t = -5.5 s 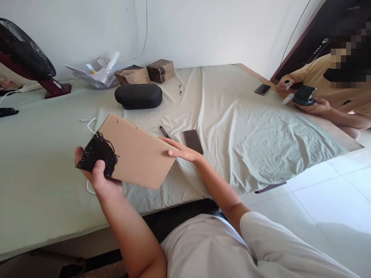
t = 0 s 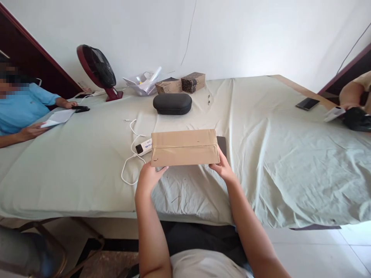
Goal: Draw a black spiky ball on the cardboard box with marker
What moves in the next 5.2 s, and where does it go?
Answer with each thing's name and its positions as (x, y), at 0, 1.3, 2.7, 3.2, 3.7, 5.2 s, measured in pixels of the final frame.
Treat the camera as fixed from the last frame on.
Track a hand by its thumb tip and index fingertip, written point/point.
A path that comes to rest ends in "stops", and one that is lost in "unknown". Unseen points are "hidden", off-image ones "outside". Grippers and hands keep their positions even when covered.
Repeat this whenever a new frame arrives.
cardboard box with black scribbled corner: (185, 148) (202, 143) (165, 147) (173, 144) (179, 137) (180, 142)
left hand: (167, 166)/(165, 160) (171, 176)/(172, 153) (158, 178)/(156, 163) (155, 168)/(134, 144) (169, 177)/(148, 151) (181, 164)/(166, 145)
right hand: (207, 164)/(210, 139) (214, 162)/(230, 107) (206, 158)/(200, 99) (200, 149)/(198, 105) (193, 121)/(205, 94) (166, 148)/(191, 104)

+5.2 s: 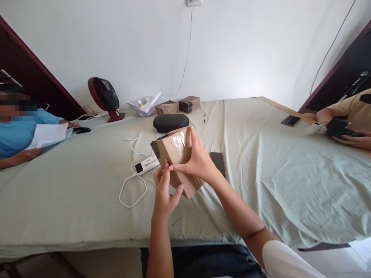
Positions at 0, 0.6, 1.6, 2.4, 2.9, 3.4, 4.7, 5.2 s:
cardboard box with black scribbled corner: (180, 161) (165, 172) (161, 166) (158, 166) (148, 163) (149, 162) (153, 164) (156, 165)
black marker pen: hidden hidden (192, 150) (212, 133) (173, 197) (171, 196) (180, 171) (182, 169)
left hand: (181, 182)/(167, 164) (149, 182)/(139, 171) (158, 182)/(153, 179) (148, 181)/(150, 174) (145, 175)/(147, 169) (146, 174)/(149, 170) (138, 181)/(143, 174) (136, 186)/(143, 178)
right hand: (167, 167)/(189, 126) (187, 179)/(174, 140) (192, 153)/(190, 152) (200, 137)/(202, 138) (162, 190)/(165, 195) (161, 186)/(164, 193) (166, 171)/(171, 171) (167, 169)/(173, 167)

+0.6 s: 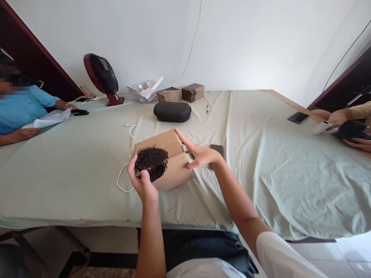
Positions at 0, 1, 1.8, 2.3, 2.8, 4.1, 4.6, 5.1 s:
cardboard box with black scribbled corner: (163, 160) (160, 154) (157, 154) (146, 150) (147, 149) (151, 151) (154, 153) (157, 155)
black marker pen: hidden (193, 140) (216, 123) (170, 185) (168, 184) (179, 160) (181, 159) (191, 148)
left hand: (146, 169)/(136, 157) (156, 170)/(151, 166) (145, 168)/(148, 161) (143, 162)/(145, 156) (143, 160)/(147, 157) (135, 168)/(141, 161) (133, 172)/(141, 164) (137, 174)/(141, 166)
right hand: (185, 169)/(174, 128) (192, 144)/(190, 143) (203, 126)/(204, 128) (159, 177)/(162, 183) (158, 173)/(161, 181) (164, 160)/(170, 160) (166, 157)/(172, 156) (180, 143)/(184, 143)

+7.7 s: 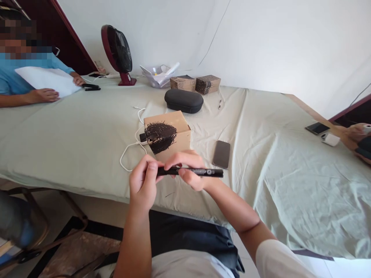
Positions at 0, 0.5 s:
black marker pen: (194, 171) (180, 199)
left hand: (153, 160)/(159, 169) (142, 184)/(147, 193)
right hand: (176, 172)/(166, 176) (157, 199)/(148, 205)

